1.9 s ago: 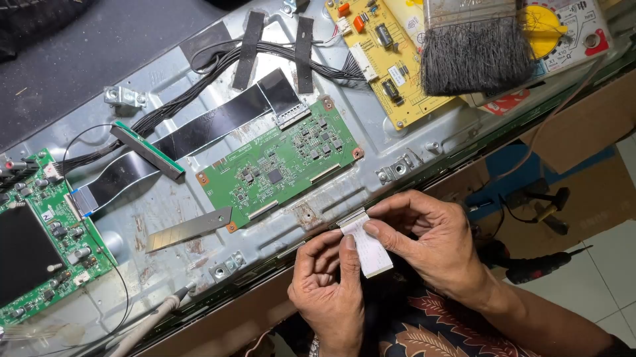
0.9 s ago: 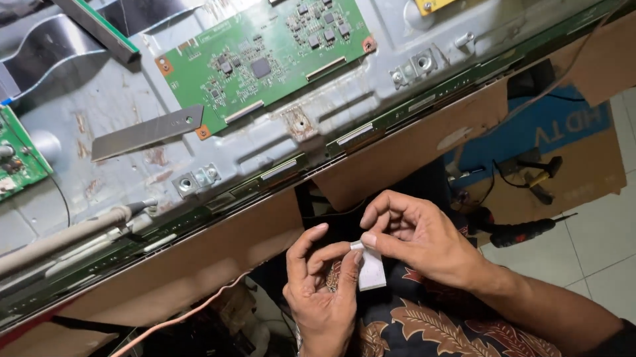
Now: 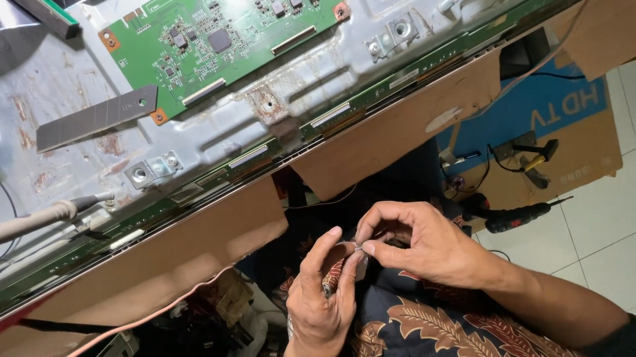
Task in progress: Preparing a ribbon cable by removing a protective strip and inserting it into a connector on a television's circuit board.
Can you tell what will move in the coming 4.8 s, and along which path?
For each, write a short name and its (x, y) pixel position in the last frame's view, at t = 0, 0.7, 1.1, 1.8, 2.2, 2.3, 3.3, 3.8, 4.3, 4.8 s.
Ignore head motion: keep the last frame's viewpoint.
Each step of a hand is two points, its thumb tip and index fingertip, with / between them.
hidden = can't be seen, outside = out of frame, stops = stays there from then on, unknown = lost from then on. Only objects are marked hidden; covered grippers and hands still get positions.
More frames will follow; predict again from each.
white ribbon cable with blue ends: (361, 262) (364, 273) (364, 272) (351, 253) (351, 251) (350, 246) (362, 273) (354, 269) (347, 258) (322, 241)
left hand: (358, 253)/(331, 232) (356, 253)/(328, 218) (356, 257)/(329, 229) (352, 258)/(346, 253) (354, 259)/(351, 255) (354, 260)/(351, 256) (348, 254)/(345, 260) (338, 251)/(336, 262) (330, 248)/(328, 251) (302, 239)/(299, 242)
right hand: (364, 245)/(358, 246) (361, 238)/(356, 248) (358, 242)/(357, 250) (356, 254)/(352, 248) (358, 256)/(355, 253) (357, 256)/(356, 254) (349, 246)/(354, 254) (363, 211)/(373, 242) (354, 220)/(339, 231) (358, 237)/(341, 227)

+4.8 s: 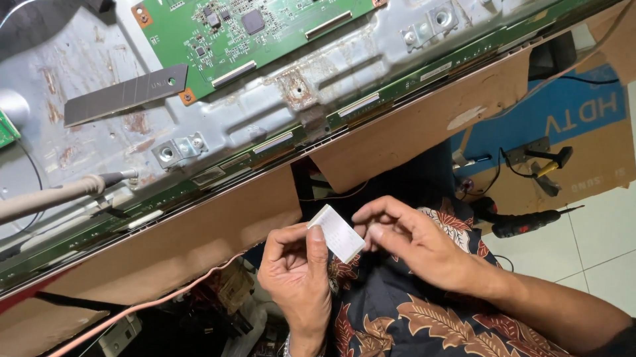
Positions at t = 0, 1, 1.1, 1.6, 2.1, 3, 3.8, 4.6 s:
white ribbon cable with blue ends: (337, 234) (407, 255) (411, 249) (419, 244) (352, 188) (254, 141) (235, 95) (235, 95)
left hand: (317, 231)/(314, 233) (344, 237)/(344, 231) (304, 208)/(291, 195) (238, 75)/(227, 61) (281, 201)/(268, 176) (241, 132)/(235, 117) (212, 110)/(215, 87) (209, 117)/(217, 90)
right hand: (372, 232)/(355, 221) (432, 280)/(395, 260) (428, 267)/(401, 251) (419, 249)/(409, 238) (368, 204)/(363, 189) (288, 137)/(247, 119) (268, 96)/(256, 91) (270, 92)/(254, 87)

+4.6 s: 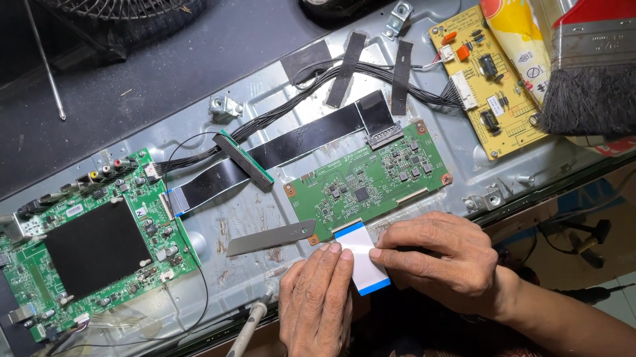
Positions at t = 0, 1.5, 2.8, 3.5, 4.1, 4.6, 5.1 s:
white ribbon cable with blue ends: (363, 258) (364, 263) (365, 256) (428, 339) (402, 289) (385, 291) (412, 323)
left hand: (344, 270)/(349, 252) (333, 251)/(342, 247) (337, 256)/(345, 241) (414, 345)/(416, 328) (409, 299)/(398, 289) (396, 285)/(389, 276) (421, 324)/(417, 320)
right hand: (388, 259)/(376, 254) (375, 249)/(361, 238) (387, 259)/(371, 248) (429, 327)/(420, 293) (419, 281)/(409, 278) (405, 293)/(399, 294) (444, 292)/(435, 321)

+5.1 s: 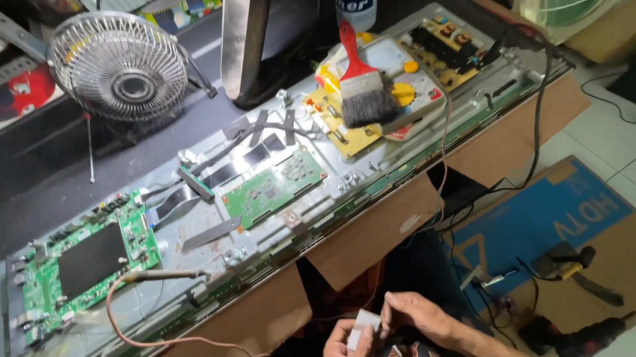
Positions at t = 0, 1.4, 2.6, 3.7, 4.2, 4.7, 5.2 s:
white ribbon cable with blue ends: (364, 328) (358, 346) (338, 314) (339, 321) stops
snap-off cutter blade: (211, 235) (205, 232) (341, 299) (346, 294) (352, 286) (338, 301) (342, 298)
left hand: (370, 326)/(369, 326) (343, 324)/(345, 319) (328, 306)/(319, 290) (328, 312)/(312, 294) stops
right hand: (386, 293)/(386, 324) (217, 242)/(209, 216) (340, 303)/(341, 295) (344, 294)/(348, 290) (350, 287)/(353, 282) (337, 305)/(342, 298) (341, 299)/(346, 296)

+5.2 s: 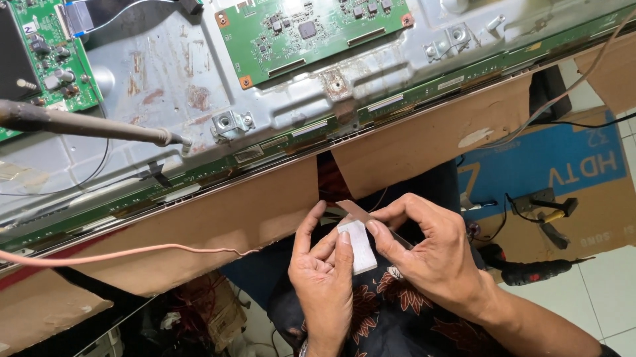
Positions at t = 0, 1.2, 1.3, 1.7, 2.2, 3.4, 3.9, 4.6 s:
white ribbon cable with blue ends: (359, 247) (353, 250) (354, 251) (334, 236) (338, 223) (353, 232) (354, 236) (346, 243)
snap-off cutter blade: (372, 222) (379, 221) (368, 229) (383, 217) (390, 214) (367, 213) stops
left hand: (348, 235)/(323, 205) (339, 235)/(316, 210) (341, 235)/(317, 209) (318, 230)/(289, 207) (316, 248)/(271, 222) (342, 221)/(322, 196) (347, 223)/(323, 196) (340, 227)/(316, 198)
right hand: (371, 225)/(376, 221) (378, 223)/(387, 222) (368, 233)/(372, 227) (381, 224)/(373, 220) (364, 231)/(370, 221) (361, 214)/(363, 198) (362, 215)/(359, 203) (367, 217)/(364, 205)

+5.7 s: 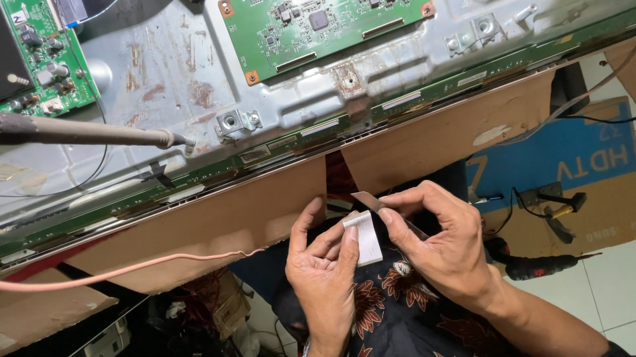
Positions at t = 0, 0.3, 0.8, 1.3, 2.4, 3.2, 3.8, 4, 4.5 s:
snap-off cutter blade: (389, 214) (377, 226) (392, 209) (377, 218) (383, 230) (388, 223) (400, 218) (391, 221) (396, 217)
left hand: (354, 231)/(318, 202) (358, 232)/(319, 201) (357, 232)/(319, 203) (360, 232)/(328, 206) (361, 230)/(366, 218) (366, 231)/(370, 217) (360, 222)/(367, 209) stops
right hand: (384, 213)/(384, 202) (372, 231)/(371, 217) (388, 208)/(387, 197) (373, 219)/(377, 209) (374, 229)/(376, 217) (381, 219)/(384, 211) (396, 217)/(393, 206) (386, 222)/(386, 208) (390, 216)/(389, 204)

